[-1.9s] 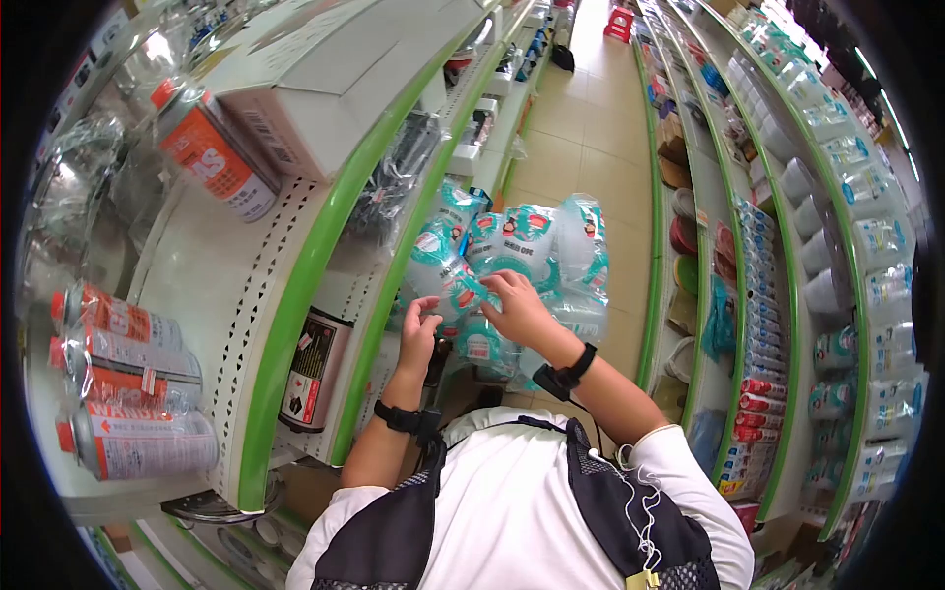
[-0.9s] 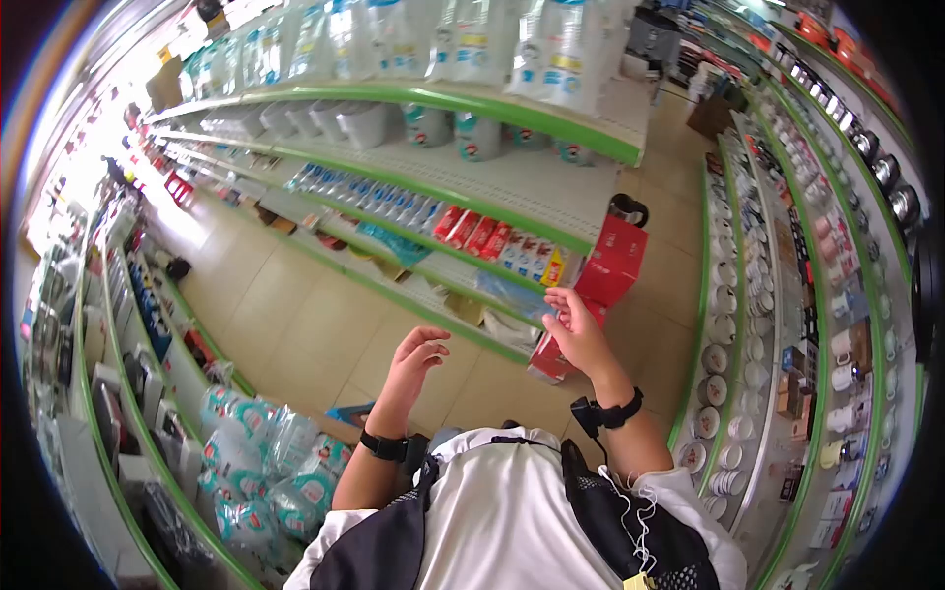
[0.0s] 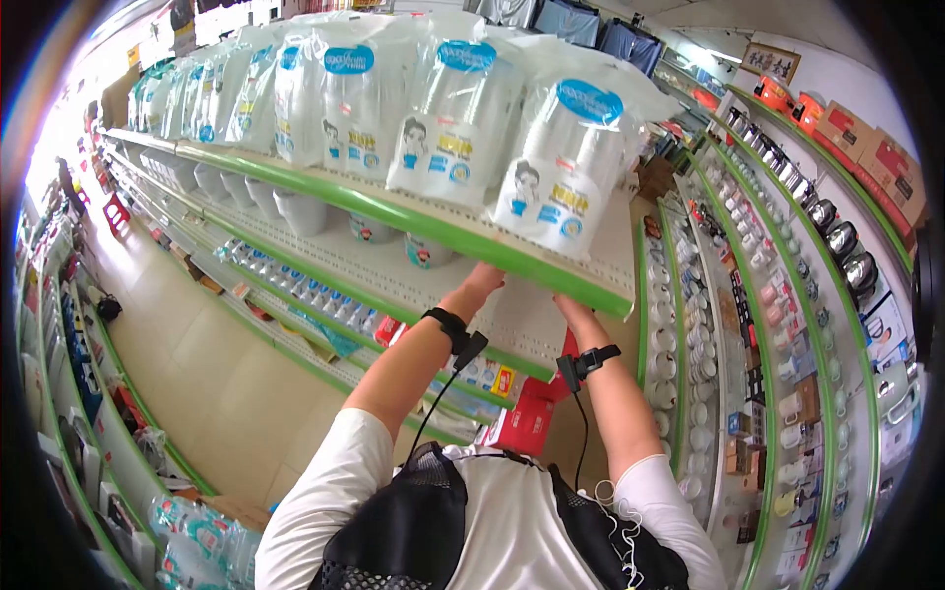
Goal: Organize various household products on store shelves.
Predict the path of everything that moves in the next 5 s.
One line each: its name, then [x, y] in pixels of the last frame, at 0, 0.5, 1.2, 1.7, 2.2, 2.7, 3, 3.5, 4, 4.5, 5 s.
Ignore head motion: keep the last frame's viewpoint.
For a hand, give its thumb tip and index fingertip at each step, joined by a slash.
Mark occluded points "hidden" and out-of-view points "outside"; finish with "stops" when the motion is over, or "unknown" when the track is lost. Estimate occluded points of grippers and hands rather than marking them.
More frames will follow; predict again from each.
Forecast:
teal pack of plastic cups: hidden hidden [524, 386] [316, 576] outside outside outside stops
left hand: [518, 254]/[514, 248] [500, 237]/[514, 224] [514, 439]/[496, 401] outside outside outside outside outside [330, 532]/[329, 516] [405, 330]/[409, 315] [403, 242]/[397, 228]
right hand: [550, 271]/[557, 256] [566, 270]/[569, 260] [561, 412]/[550, 383] outside/[331, 567] outside outside outside outside/[255, 588] [421, 483]/[423, 446] [489, 353]/[499, 326] [440, 266]/[457, 242]

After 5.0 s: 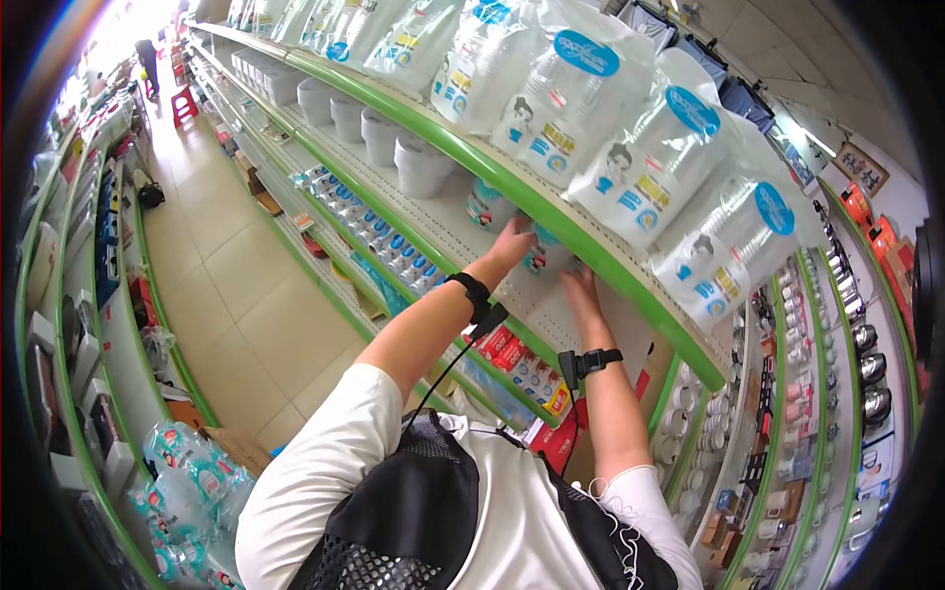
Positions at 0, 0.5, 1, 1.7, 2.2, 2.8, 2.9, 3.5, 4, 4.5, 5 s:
teal pack of plastic cups: [545, 252] [561, 275] [471, 422] [249, 559] [164, 553] [165, 535] stops
teal pack of plastic cups: [619, 301] [619, 301] [619, 301] [619, 301] [619, 301] [619, 301] [619, 301] [619, 301] [619, 301] [619, 301] [595, 254]
left hand: [533, 231]/[526, 214] [536, 293]/[545, 257] [472, 488]/[467, 456] outside outside [167, 576]/[161, 563] [168, 576]/[160, 566] outside/[212, 583] [391, 507]/[399, 486] [559, 352]/[566, 333] [546, 276]/[551, 263]
right hand: [560, 267]/[577, 248] [574, 299]/[580, 280] [499, 443]/[495, 408] outside/[257, 553] [170, 588]/[154, 552] [163, 565]/[158, 545] [163, 567]/[157, 546] [230, 549]/[223, 535] [440, 469]/[435, 442] [604, 346]/[608, 329] [601, 252]/[625, 236]

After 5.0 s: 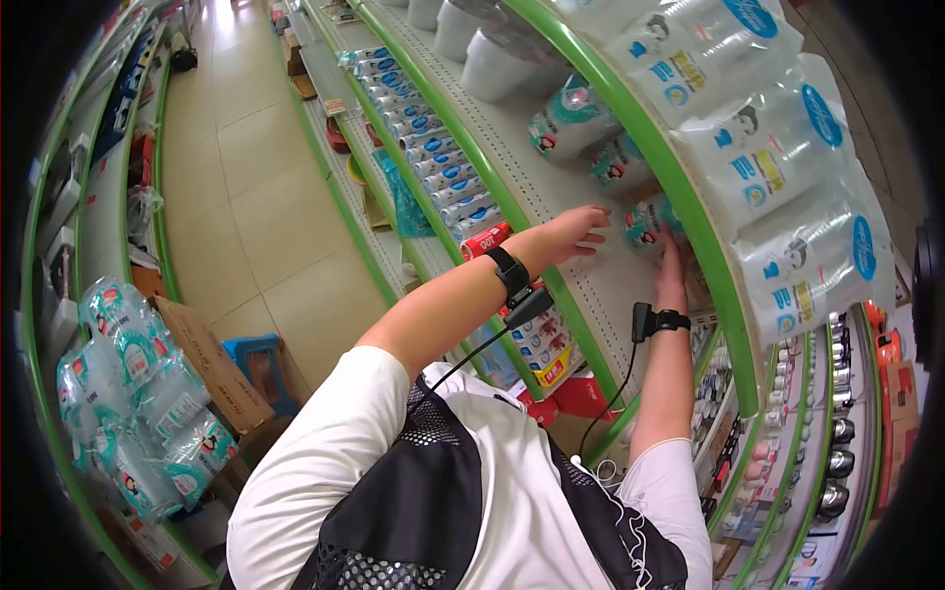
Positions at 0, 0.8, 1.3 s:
teal pack of plastic cups: [650, 223] [607, 327] [247, 482]
left hand: [607, 217]/[610, 209] [546, 347]/[534, 288] [268, 526]/[225, 419]
right hand: [658, 223]/[681, 219] [616, 332]/[627, 286] [332, 478]/[341, 388]

